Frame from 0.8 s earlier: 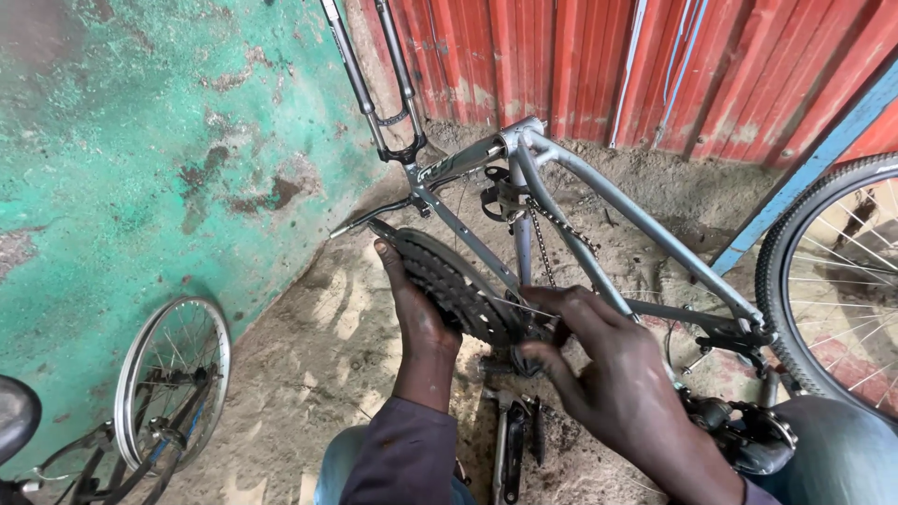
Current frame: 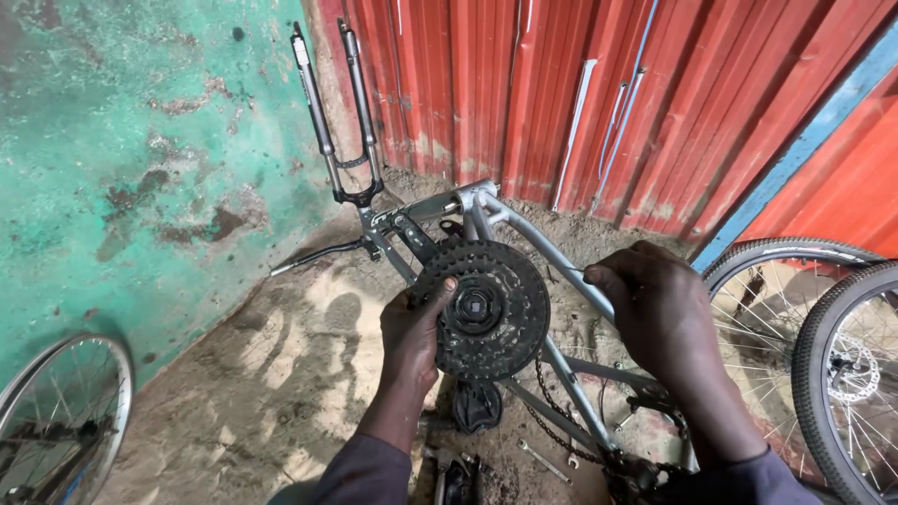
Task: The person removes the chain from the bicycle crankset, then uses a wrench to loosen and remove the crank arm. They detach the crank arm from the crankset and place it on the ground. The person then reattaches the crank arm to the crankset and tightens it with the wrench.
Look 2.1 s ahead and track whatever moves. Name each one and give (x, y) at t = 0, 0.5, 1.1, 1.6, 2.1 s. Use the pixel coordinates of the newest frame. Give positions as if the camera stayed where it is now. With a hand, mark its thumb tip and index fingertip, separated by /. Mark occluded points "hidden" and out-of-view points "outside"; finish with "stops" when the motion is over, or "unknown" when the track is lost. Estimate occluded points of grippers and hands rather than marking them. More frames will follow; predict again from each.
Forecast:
black triple chainring crankset: (480, 307) (505, 313) (499, 312) stops
thin metal pick: (567, 268) (570, 297) (551, 320) (549, 302) (542, 329)
left hand: (454, 281)/(439, 289) (482, 288)/(467, 295) (479, 285)/(463, 296) (475, 289)/(459, 299) (471, 291)/(455, 300)
right hand: (591, 278)/(593, 279) (568, 305)/(579, 305) (547, 331)/(562, 332) (555, 309)/(568, 311) (544, 339)/(559, 345)

